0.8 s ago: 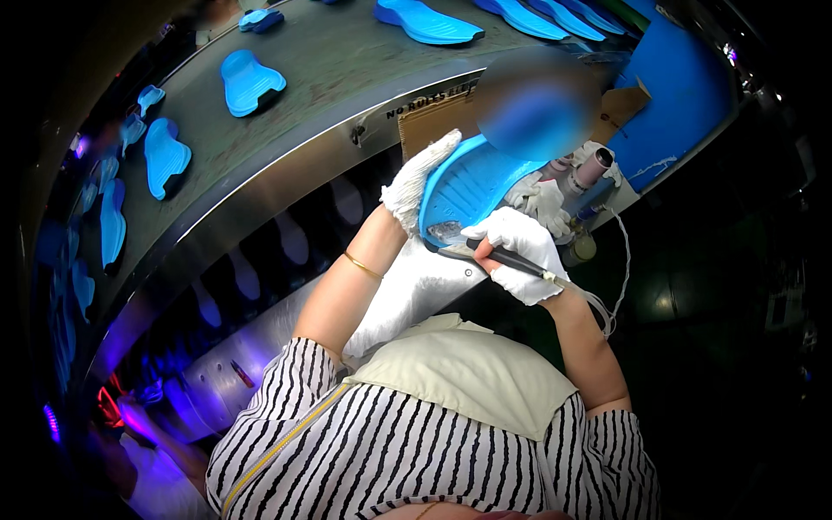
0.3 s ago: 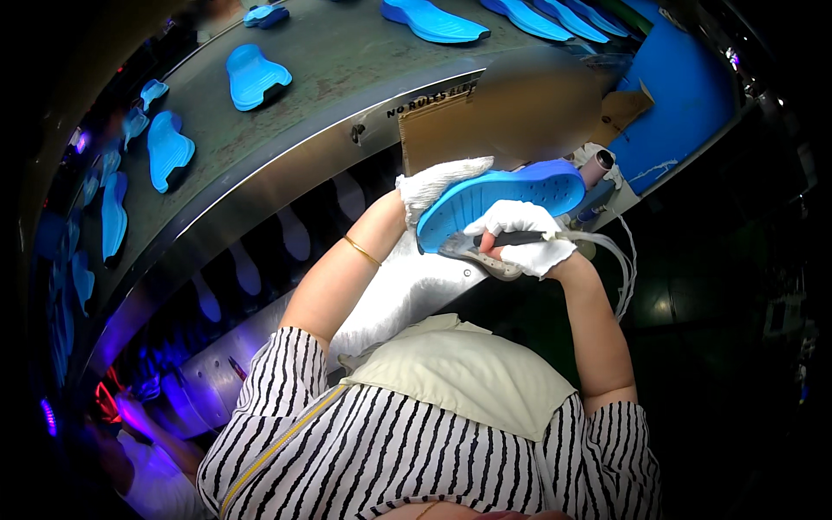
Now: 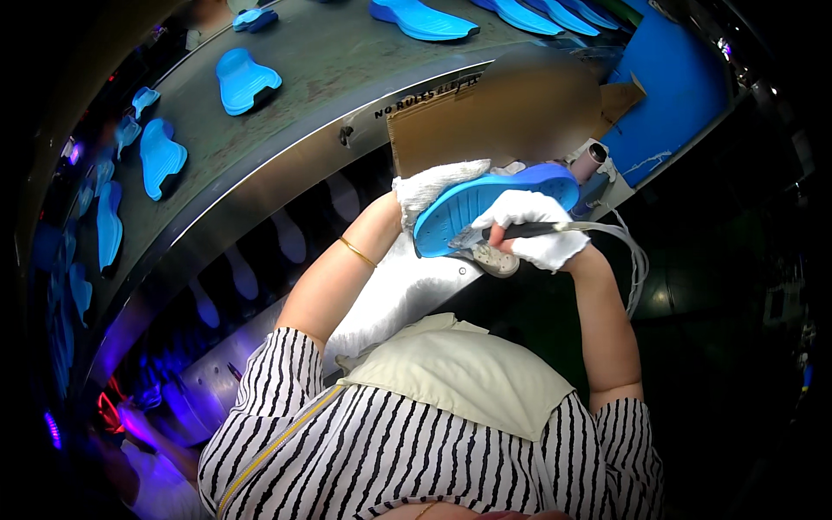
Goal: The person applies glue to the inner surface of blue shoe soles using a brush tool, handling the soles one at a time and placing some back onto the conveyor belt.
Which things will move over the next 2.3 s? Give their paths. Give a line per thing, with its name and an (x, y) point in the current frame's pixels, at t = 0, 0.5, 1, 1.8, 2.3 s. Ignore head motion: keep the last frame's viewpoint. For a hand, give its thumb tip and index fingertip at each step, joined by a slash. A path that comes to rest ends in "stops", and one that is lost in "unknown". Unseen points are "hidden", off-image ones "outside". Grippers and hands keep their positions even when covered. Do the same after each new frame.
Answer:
blue shoe sole: (491, 198) (477, 164) (475, 175) (471, 179) (385, 52)
glue brush with hose: (523, 231) (498, 267) (500, 257) (535, 208) (549, 201)
left hand: (485, 156)/(498, 183) (428, 147)/(477, 161) (434, 168)/(481, 170) (427, 165)/(476, 172) (329, 62)/(406, 43)
right hand: (504, 247)/(503, 243) (470, 278)/(471, 266) (469, 262)/(473, 255) (506, 217)/(509, 203) (523, 203)/(531, 193)

